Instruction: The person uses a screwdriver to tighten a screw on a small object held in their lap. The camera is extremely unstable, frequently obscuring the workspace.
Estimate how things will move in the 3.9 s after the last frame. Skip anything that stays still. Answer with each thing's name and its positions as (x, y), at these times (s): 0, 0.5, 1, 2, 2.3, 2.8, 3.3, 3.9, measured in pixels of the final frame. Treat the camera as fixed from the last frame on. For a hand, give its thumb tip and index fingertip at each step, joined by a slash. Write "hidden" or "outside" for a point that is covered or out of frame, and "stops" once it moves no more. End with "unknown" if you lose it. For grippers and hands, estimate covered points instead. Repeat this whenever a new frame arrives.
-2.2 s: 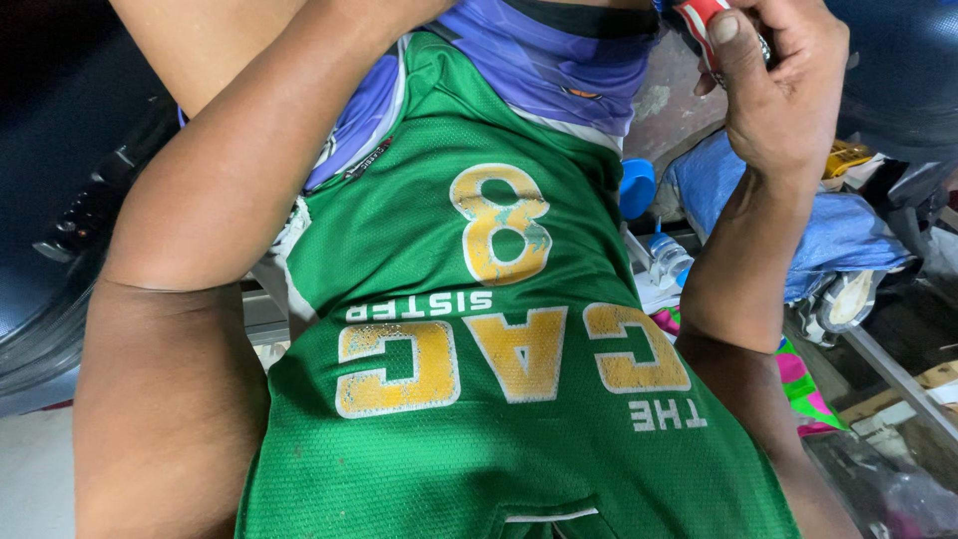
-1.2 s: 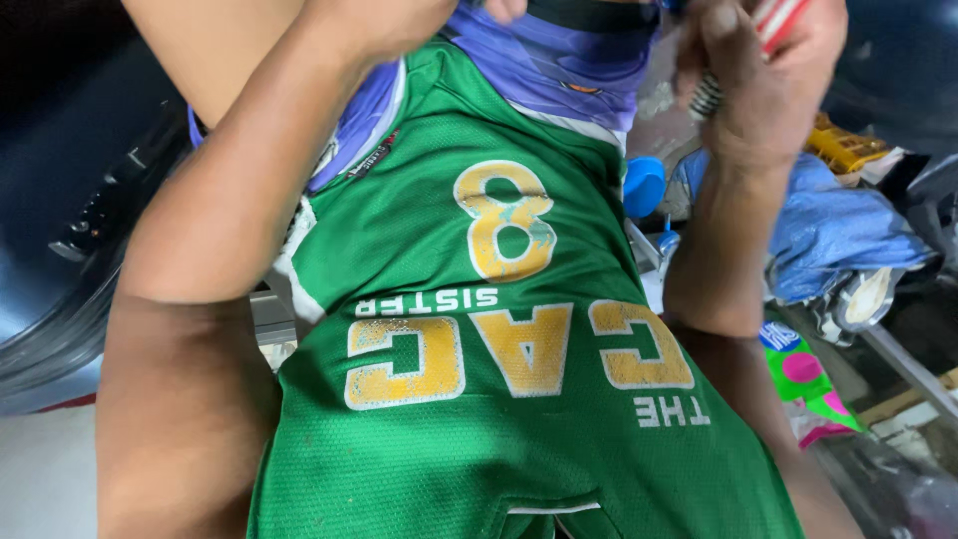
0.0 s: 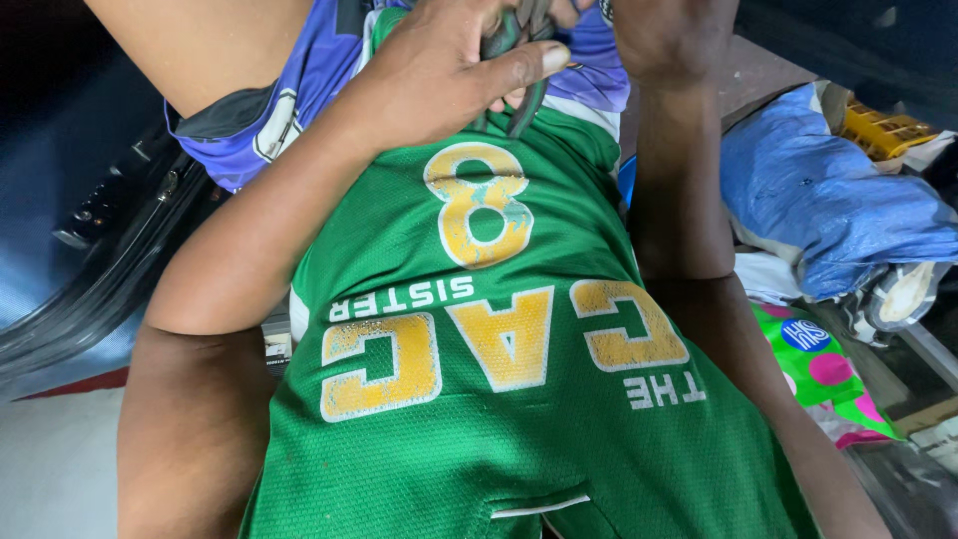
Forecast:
screwdriver with stars-and-stripes handle: hidden hidden (595, 37) (616, 0) (645, 1) (614, 23) (567, 58) (587, 47)
pliers with dark green handles: (524, 37) (515, 35) (507, 33) (505, 74) (516, 65) (485, 48) (465, 34) (500, 66)

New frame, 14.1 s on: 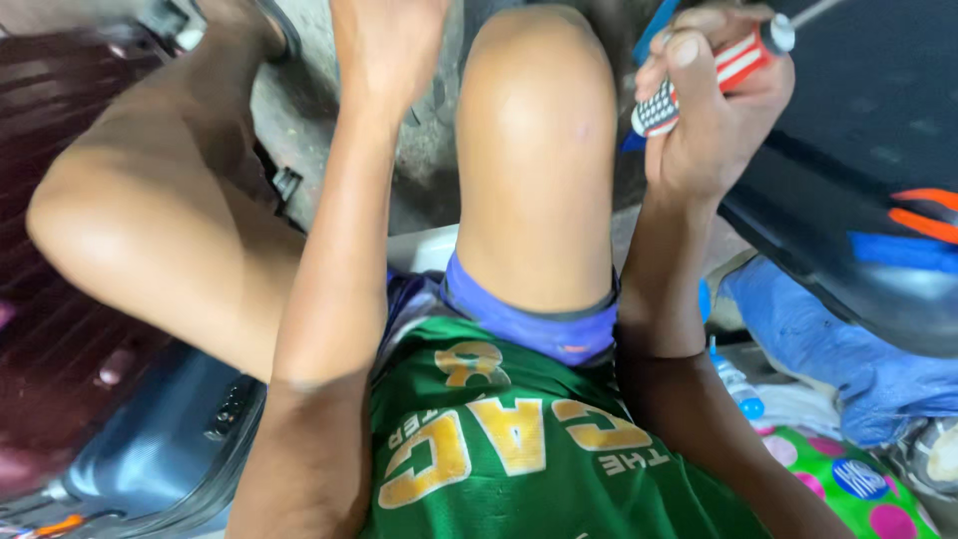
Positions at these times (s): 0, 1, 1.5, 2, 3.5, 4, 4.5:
screwdriver with stars-and-stripes handle: (744, 57) (658, 371) (643, 361) (615, 339) (593, 294) (550, 290) (535, 285)
small metal screw: hidden (552, 369) (553, 388) (533, 367) (513, 287) (483, 283) (474, 273)
left hand: outside/(414, 5) (519, 391)/(510, 405) (524, 401)/(532, 399) (519, 376)/(512, 376) (348, 249)/(483, 206) unknown
right hand: (686, 32)/(705, 25) (560, 347)/(584, 352) (562, 375)/(575, 355) (548, 372)/(543, 335) (522, 292)/(535, 279) (503, 285)/(497, 286) (487, 277)/(496, 279)

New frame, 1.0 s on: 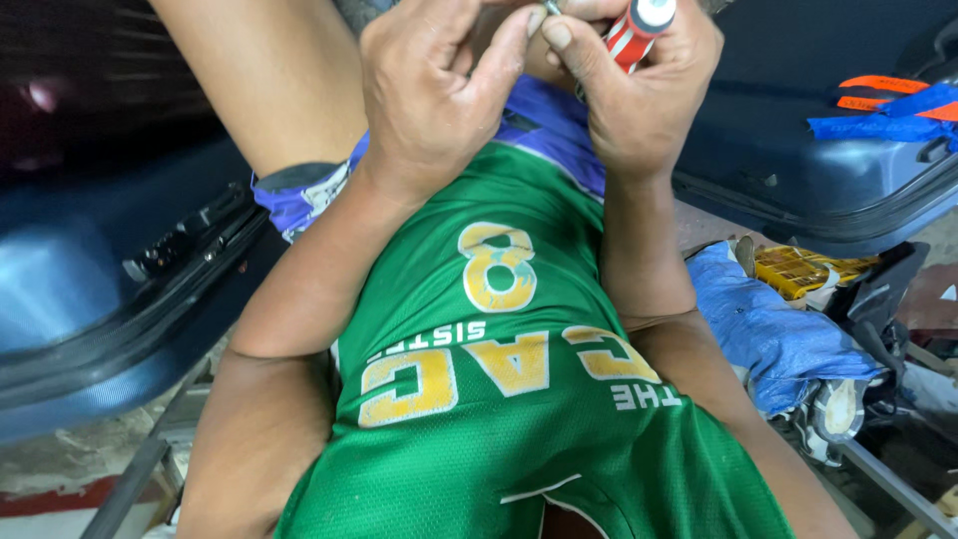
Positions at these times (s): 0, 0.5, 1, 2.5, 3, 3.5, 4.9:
screwdriver with stars-and-stripes handle: (638, 30) (625, 38) (601, 27) (581, 44) (545, 47) (532, 47) (643, 58)
small metal screw: (551, 7) (551, 66) (534, 45) (513, 45) (487, 45) (480, 38) (568, 25)
small metal nut: hidden hidden hidden (481, 33) hidden hidden (561, 20)
left hand: (524, 16)/outside (527, 62)/(534, 39) (523, 40)/(517, 36) outside unknown
right hand: (556, 24)/(577, 26) (558, 65)/(568, 53) (547, 51)/(541, 32) (521, 51)/(532, 34) (504, 54)/(500, 40) (490, 50)/(499, 37) (574, 35)/(593, 24)

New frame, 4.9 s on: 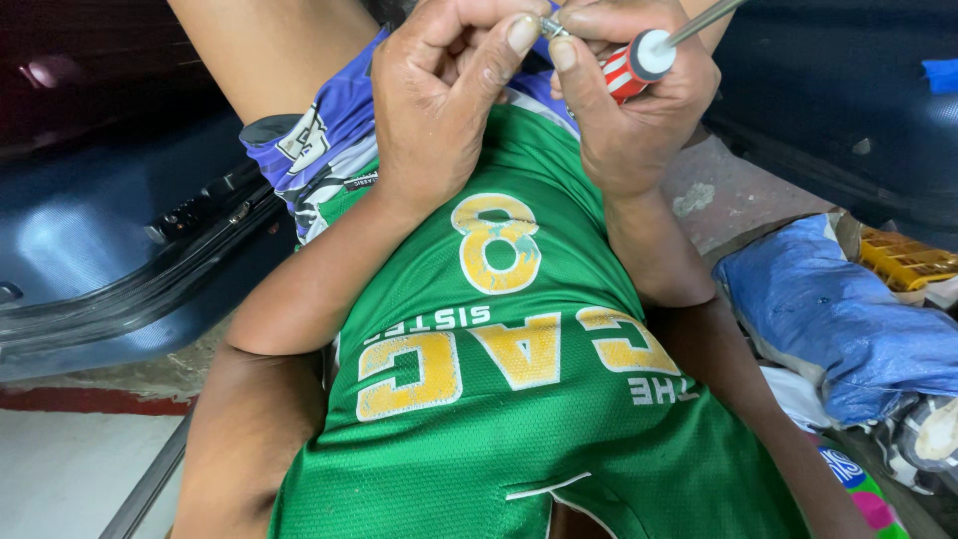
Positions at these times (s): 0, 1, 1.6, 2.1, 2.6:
screwdriver with stars-and-stripes handle: (638, 63) (633, 52) (613, 50) (599, 49) (566, 84)
small metal screw: (554, 28) (543, 35) (539, 37) stops
left hand: (520, 33)/(526, 31) (518, 37)/(502, 36) (513, 35)/(509, 35) (509, 44)/(498, 47) (501, 57)/(495, 43)
right hand: (561, 38)/(582, 27) (553, 28)/(568, 36) (554, 18)/(571, 26) (550, 29)/(544, 47) (561, 19)/(543, 59)

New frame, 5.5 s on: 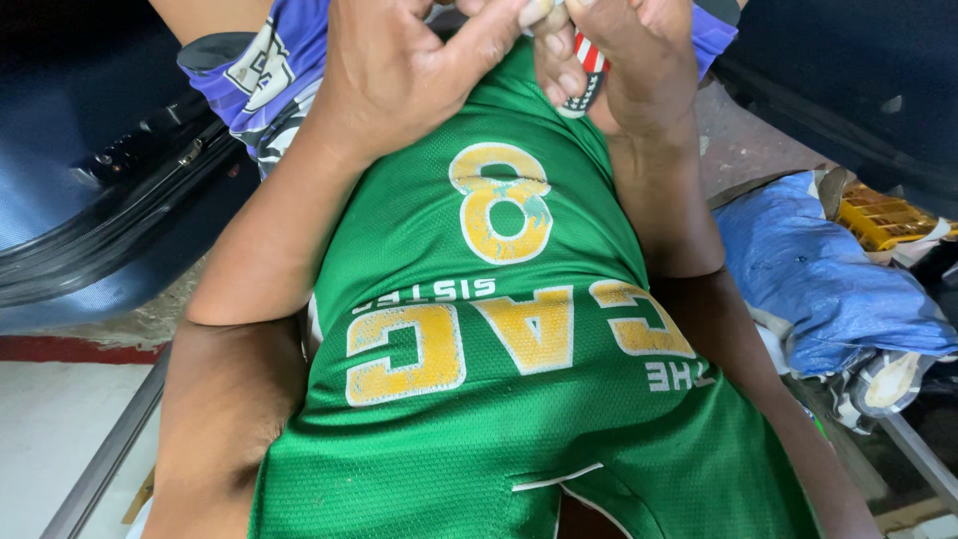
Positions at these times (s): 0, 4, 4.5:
screwdriver with stars-and-stripes handle: (590, 52) (575, 81) (574, 96)
right hand: outside/(561, 21) (562, 95)/(574, 79) (567, 120)/(577, 98)

